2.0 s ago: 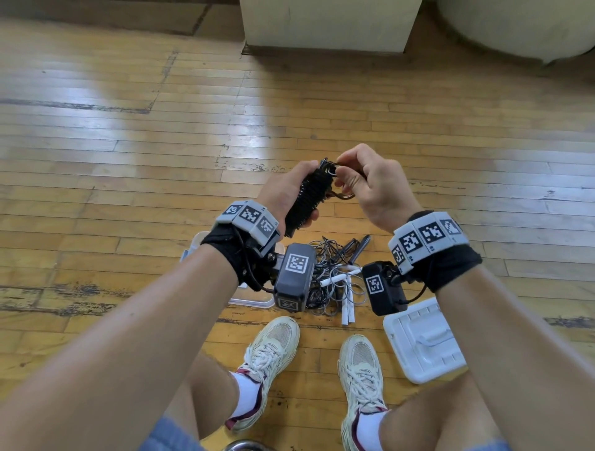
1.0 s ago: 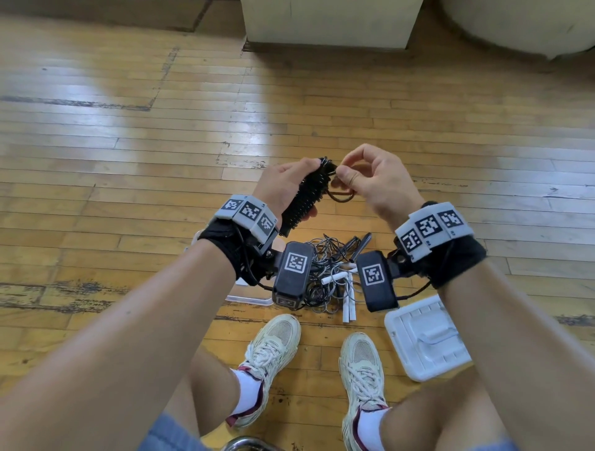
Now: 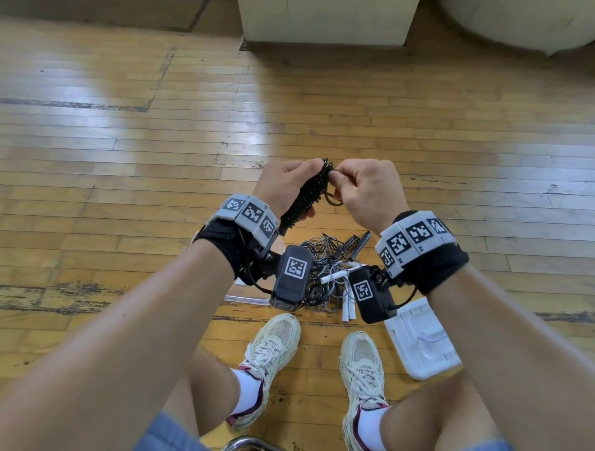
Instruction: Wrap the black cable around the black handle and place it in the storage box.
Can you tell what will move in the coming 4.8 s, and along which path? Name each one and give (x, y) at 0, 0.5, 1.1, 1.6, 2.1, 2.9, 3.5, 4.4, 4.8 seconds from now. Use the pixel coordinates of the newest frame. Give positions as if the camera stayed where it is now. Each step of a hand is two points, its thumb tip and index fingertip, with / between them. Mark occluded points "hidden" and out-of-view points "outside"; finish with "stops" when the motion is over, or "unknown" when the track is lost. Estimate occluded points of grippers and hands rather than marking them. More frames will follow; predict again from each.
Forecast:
black jump rope with black handles: (308, 195) (308, 194) (316, 186) (314, 208) (321, 231) (304, 191) (309, 195) (299, 189) (302, 193)
left hand: (323, 161)/(326, 177) (321, 162)/(324, 178) (327, 194)/(330, 182) (323, 222)/(323, 214) (321, 244)/(317, 241) (323, 177)/(325, 168) (335, 187)/(323, 171) (302, 154)/(320, 173) (313, 169)/(326, 183)
right hand: (331, 173)/(334, 186) (333, 169)/(330, 183) (332, 182)/(324, 169) (324, 205)/(325, 204) (333, 182)/(332, 183) (349, 173)/(345, 130) (343, 174)/(339, 179) (326, 171)/(330, 159) (323, 172)/(333, 168)

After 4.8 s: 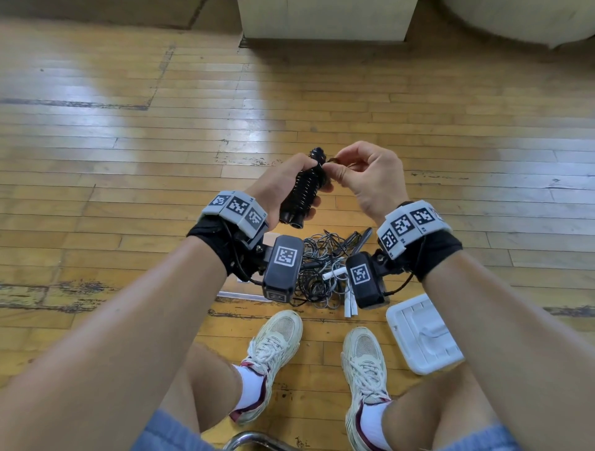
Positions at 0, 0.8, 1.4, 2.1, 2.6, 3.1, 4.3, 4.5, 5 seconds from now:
black jump rope with black handles: (303, 189) (307, 191) (303, 192) (309, 177) (308, 179) (307, 179) (308, 167) (304, 175) (290, 193)
left hand: (315, 164)/(328, 178) (313, 159)/(326, 182) (309, 165)/(320, 183) (312, 157)/(308, 147) (315, 160)/(313, 153) (314, 161)/(314, 157) (319, 175)/(308, 150) (311, 185)/(305, 156) (290, 173)/(288, 173)
right hand: (325, 167)/(335, 163) (332, 163)/(332, 160) (315, 180)/(319, 162) (324, 165)/(333, 160) (321, 171)/(322, 162) (322, 163)/(326, 166) (325, 171)/(329, 167) (327, 175)/(324, 176) (306, 178)/(306, 169)

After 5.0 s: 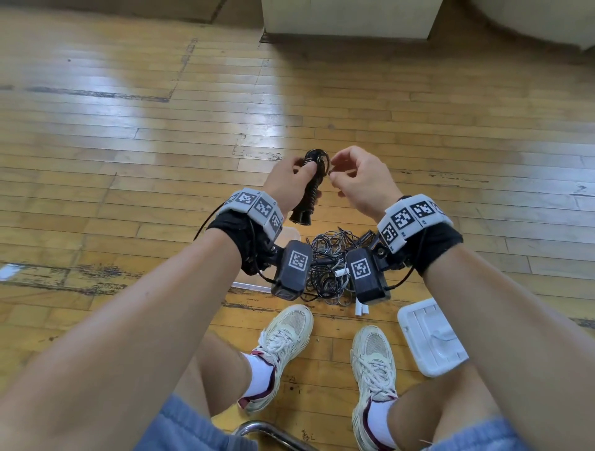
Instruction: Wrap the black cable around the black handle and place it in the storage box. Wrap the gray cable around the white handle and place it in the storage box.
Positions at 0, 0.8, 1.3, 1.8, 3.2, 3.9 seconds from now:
black jump rope with black handles: (311, 187) (274, 225) (281, 267) hidden (281, 269) (281, 269)
gray jump rope with white handles: (340, 272) hidden hidden hidden (350, 266) (358, 253)
left hand: (312, 166)/(310, 166) (241, 189)/(243, 188) (246, 239)/(245, 240) (247, 246)/(248, 247) (337, 258)/(332, 260) (347, 248)/(343, 253)
right hand: (328, 172)/(329, 163) (251, 225)/(267, 206) (268, 256)/(275, 247) (265, 261)/(268, 263) (364, 275)/(370, 273) (375, 262)/(379, 261)

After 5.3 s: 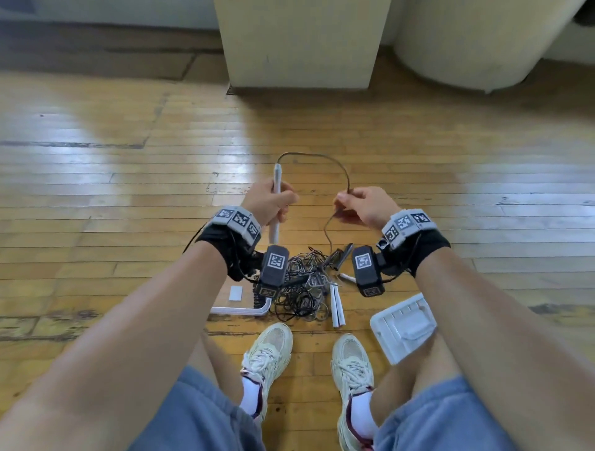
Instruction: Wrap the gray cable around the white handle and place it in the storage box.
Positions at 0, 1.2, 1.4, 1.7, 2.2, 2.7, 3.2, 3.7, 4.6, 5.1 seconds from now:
gray jump rope with white handles: (277, 201) (295, 190) (280, 190) (260, 180) (274, 198) (264, 192) (253, 200) (249, 188) (263, 206) (252, 198)
left hand: (298, 197)/(293, 196) (308, 204)/(306, 206) (298, 184)/(298, 192) (266, 159)/(271, 165) (283, 200)/(287, 203) (278, 181)/(279, 189) (272, 201)/(269, 200) (260, 171)/(263, 178) (288, 211)/(282, 211) (266, 180)/(266, 189)
right hand: (341, 198)/(335, 205) (328, 151)/(318, 155) (314, 155)/(301, 163) (285, 217)/(281, 216) (310, 162)/(307, 166) (291, 178)/(282, 180) (292, 161)/(285, 174) (262, 199)/(263, 201) (280, 174)/(274, 183) (262, 186)/(276, 176)

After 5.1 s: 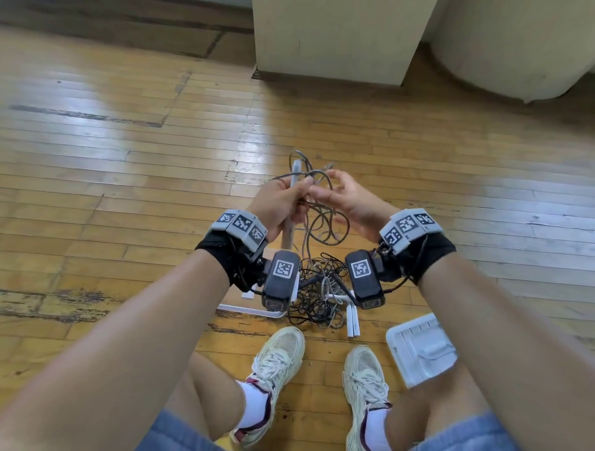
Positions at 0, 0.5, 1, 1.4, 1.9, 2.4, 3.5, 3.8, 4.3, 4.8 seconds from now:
gray jump rope with white handles: (293, 201) (278, 206) (304, 214) (299, 204) (283, 191) (305, 224) (315, 225) (315, 208) (309, 222) (305, 221)
left hand: (311, 183)/(310, 194) (295, 197)/(296, 199) (322, 223)/(329, 215) (320, 184)/(322, 195) (288, 153)/(294, 163) (333, 213)/(333, 214) (334, 199)/(339, 212) (325, 172)/(331, 183) (322, 194)/(326, 210) (340, 206)/(330, 217)
right hand: (309, 191)/(318, 178) (334, 178)/(329, 178) (350, 161)/(338, 167) (331, 183)/(331, 187) (314, 229)/(317, 242) (366, 157)/(354, 161) (370, 169)/(363, 168) (326, 223)/(316, 218) (338, 192)/(333, 201) (338, 213)/(321, 196)

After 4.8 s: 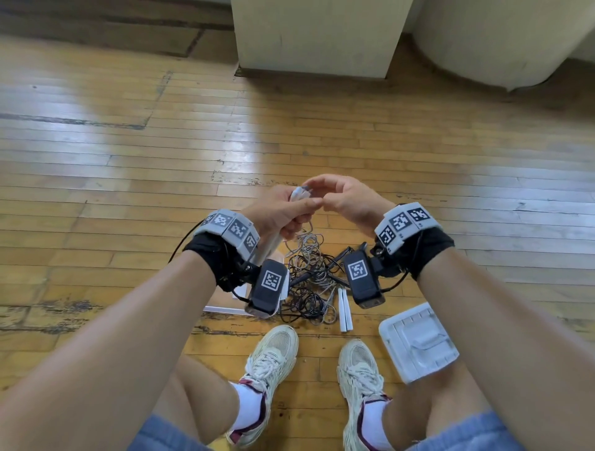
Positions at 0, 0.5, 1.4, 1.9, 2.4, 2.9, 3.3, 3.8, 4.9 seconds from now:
gray jump rope with white handles: (286, 219) (293, 201) (285, 193) (290, 187) (262, 174) (273, 172) (281, 167) (295, 165) (322, 216)
left hand: (321, 201)/(310, 213) (308, 200)/(305, 213) (296, 190)/(292, 203) (301, 186)/(293, 196) (257, 146)/(270, 164) (279, 147)/(282, 165) (292, 146)/(288, 161) (301, 138)/(307, 158) (332, 225)/(310, 217)
right hand: (319, 209)/(302, 193) (328, 180)/(322, 189) (322, 180)/(315, 189) (333, 160)/(319, 180) (291, 186)/(286, 198) (298, 178)/(289, 199) (296, 184)/(297, 206) (318, 173)/(313, 190) (326, 201)/(337, 215)

